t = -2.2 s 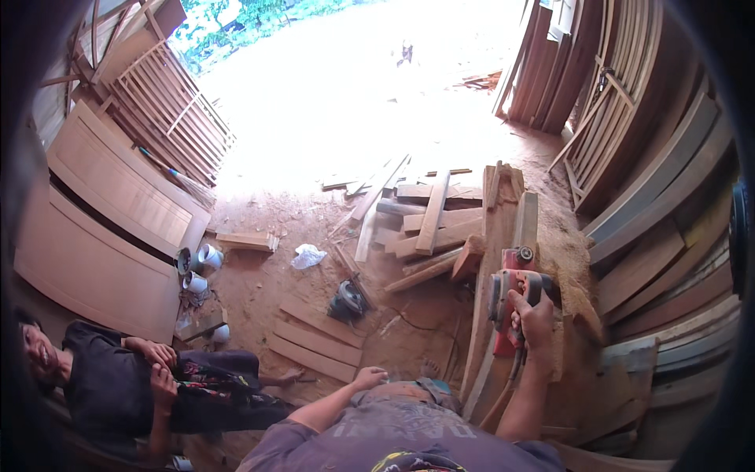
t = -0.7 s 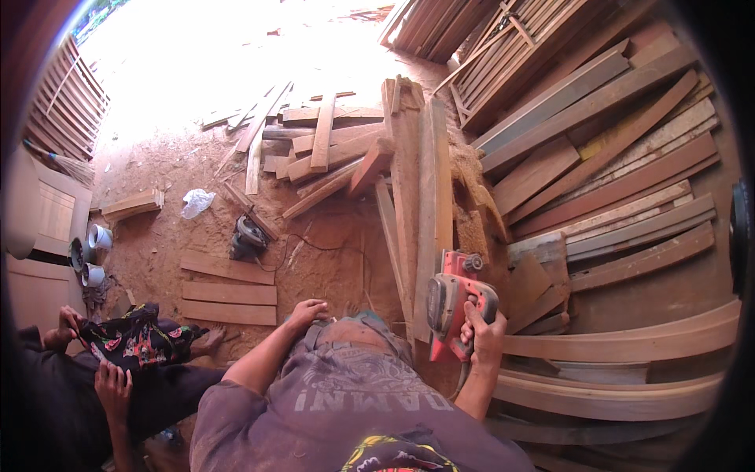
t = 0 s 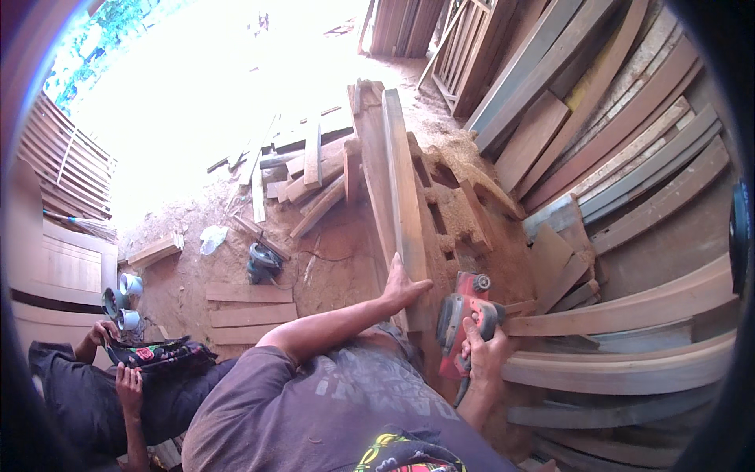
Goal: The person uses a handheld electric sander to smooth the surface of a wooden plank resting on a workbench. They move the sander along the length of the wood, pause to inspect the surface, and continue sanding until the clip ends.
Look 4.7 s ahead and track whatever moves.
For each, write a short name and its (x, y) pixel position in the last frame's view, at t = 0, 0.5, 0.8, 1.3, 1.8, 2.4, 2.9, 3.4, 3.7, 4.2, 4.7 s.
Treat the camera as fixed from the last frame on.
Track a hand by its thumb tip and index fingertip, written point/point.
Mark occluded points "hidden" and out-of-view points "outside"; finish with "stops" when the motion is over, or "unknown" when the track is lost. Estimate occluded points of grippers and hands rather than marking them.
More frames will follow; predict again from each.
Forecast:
red handheld electric planer: (467, 324) (449, 319) (447, 312) (449, 313) (444, 307) (448, 309) (440, 302) (442, 289) (436, 293) (434, 291) (438, 286)
long squared wooden plank: (406, 201) (390, 199) (388, 195) (390, 194) (379, 198) (382, 167) (381, 164) (383, 166) (382, 170) (376, 156) (369, 118)
left hand: (430, 281)/(398, 252) (395, 285)/(379, 257) (389, 301)/(383, 286) (388, 302)/(388, 289) (376, 306)/(376, 296) (391, 256)/(390, 256) (399, 253)/(393, 253) (400, 279)/(387, 258) (401, 300)/(382, 254) (397, 276)/(373, 223) (382, 183)/(359, 147)
right hand: (466, 321)/(471, 318) (449, 308)/(448, 313) (462, 297)/(448, 311) (459, 303)/(446, 314) (453, 309)/(441, 319) (454, 307)/(442, 317) (455, 291)/(441, 305) (455, 276)/(439, 287) (454, 278)/(439, 291) (446, 279)/(434, 290) (446, 283)/(434, 294)

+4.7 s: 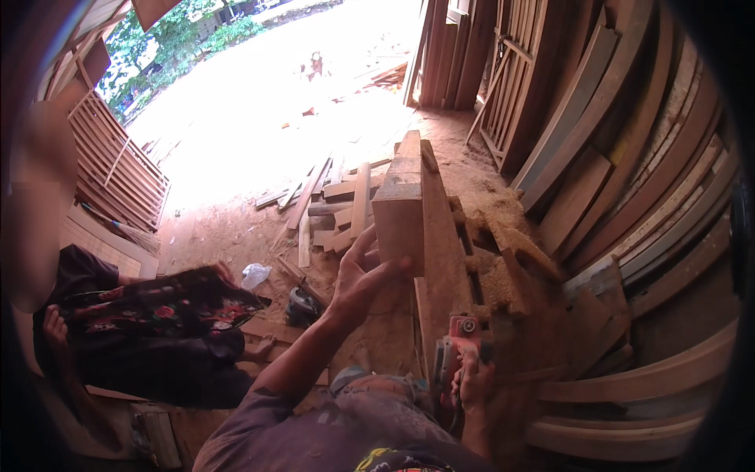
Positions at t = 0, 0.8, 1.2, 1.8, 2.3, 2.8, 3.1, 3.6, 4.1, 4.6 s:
red handheld electric planer: (462, 354) (459, 356) (459, 370) (472, 374) (476, 367) (476, 367) (476, 367) (476, 367) (476, 367) hidden
long squared wooden plank: (403, 189) (421, 196) (424, 236) (433, 242) (428, 232) (429, 231) (430, 226) (430, 232) stops
left hand: (406, 263)/(389, 221) (429, 282)/(405, 234) (438, 356)/(419, 309) (445, 367)/(423, 319) (434, 361)/(434, 329) (438, 313)/(438, 283) (466, 324)/(472, 305) (464, 318)/(470, 308) (469, 313)/(473, 303) (459, 300)/(465, 282)
right hand: (470, 352)/(458, 361) (473, 351)/(461, 360) (479, 361)/(465, 373) (483, 375)/(467, 389) (433, 330)/(463, 308) (428, 330)/(458, 301) (432, 321)/(453, 297) (436, 313)/(452, 294) (447, 305)/(458, 291) (451, 288)/(458, 278)

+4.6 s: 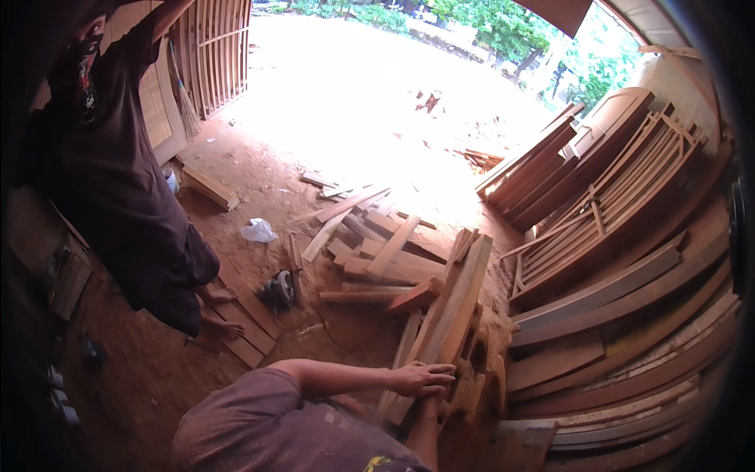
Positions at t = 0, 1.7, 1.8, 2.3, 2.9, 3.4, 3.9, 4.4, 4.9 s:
left hand: (444, 392)/(455, 380) (264, 395)/(259, 393) (264, 401)/(261, 399) (270, 392)/(268, 387) (266, 389)/(264, 386) (267, 389)/(263, 385) (267, 390)/(265, 386) stops
right hand: (435, 375)/(444, 370) (425, 366)/(457, 361) (424, 367)/(453, 361) (428, 358)/(463, 352) (433, 346)/(469, 333) stops

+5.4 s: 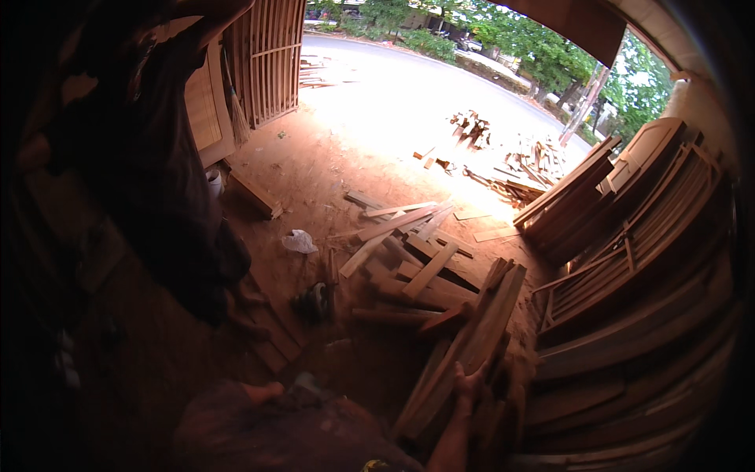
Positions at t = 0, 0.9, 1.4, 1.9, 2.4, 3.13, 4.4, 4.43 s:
long squared wooden plank: (480, 346) (480, 346) (480, 346) (482, 370) (482, 366) (510, 329) (471, 368) (471, 368)
left hand: (284, 397)/(283, 392) (280, 404)/(278, 399) (335, 387)/(339, 376) (384, 437)/(412, 397) (397, 433)/(422, 398) (484, 377)/(486, 346) (398, 443)/(419, 402) (398, 444)/(420, 403)
right hand: (456, 365)/(491, 355) (445, 406)/(472, 396) (438, 468)/outside (422, 466)/(405, 468) (418, 465)/(404, 461) (429, 466)/(410, 468) outside outside

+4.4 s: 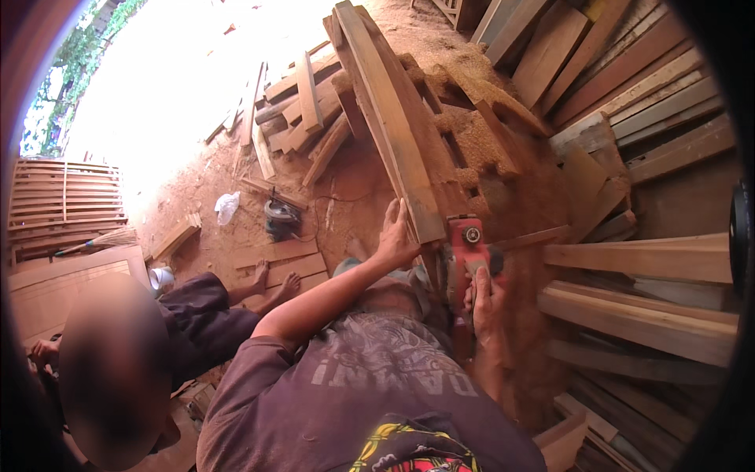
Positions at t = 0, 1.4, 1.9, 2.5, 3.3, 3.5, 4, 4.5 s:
red handheld electric planer: (472, 265) (397, 93) (439, 212) (382, 48) (419, 166) (391, 92) (358, 26) (446, 239)
long squared wooden plank: (395, 122) (406, 100) stops
left hand: (435, 244)/(406, 192) (329, 258)/(325, 256) (309, 259)/(312, 259) (315, 215)/(318, 215) (310, 216)/(314, 217) (309, 220)/(313, 221) (304, 208)/(307, 208) (315, 238)/(317, 240)
right hand: (484, 268)/(467, 280) (406, 45)/(399, 73) (475, 208)/(464, 239) (385, 8)/(379, 34) (452, 156)/(446, 190) (410, 62)/(405, 94) outside/(365, 13) (481, 248)/(471, 278)

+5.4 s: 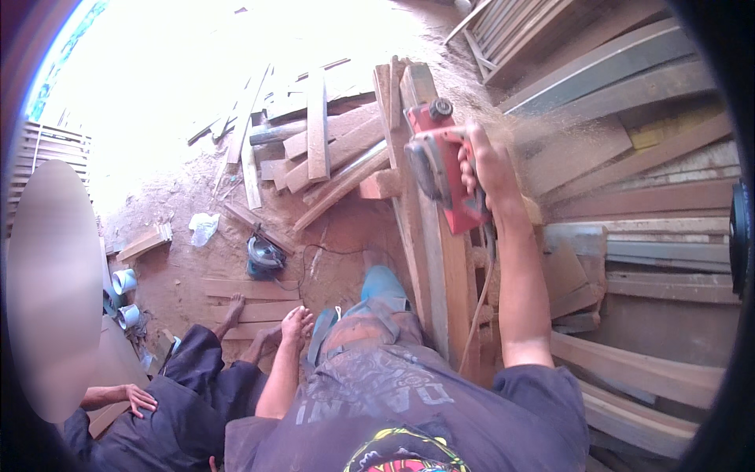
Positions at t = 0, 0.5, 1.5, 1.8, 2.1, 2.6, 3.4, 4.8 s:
red handheld electric planer: (446, 165) (432, 108) (471, 413) (468, 418) (468, 412) (467, 400) (467, 395) (465, 384)
left hand: (301, 307)/(302, 305) (292, 316)/(292, 313) (323, 340)/(321, 335) (326, 352)/(325, 348) (325, 354)/(324, 351) (335, 357)/(334, 355) (343, 347)/(340, 342) (342, 345)/(339, 342)
right hand: (473, 122)/(454, 149) (445, 66)/(432, 86) (508, 418)/(486, 413) (502, 413)/(480, 411) (499, 402)/(479, 402) (490, 388)/(475, 394) (483, 388)/(470, 391) (481, 375)/(467, 377)

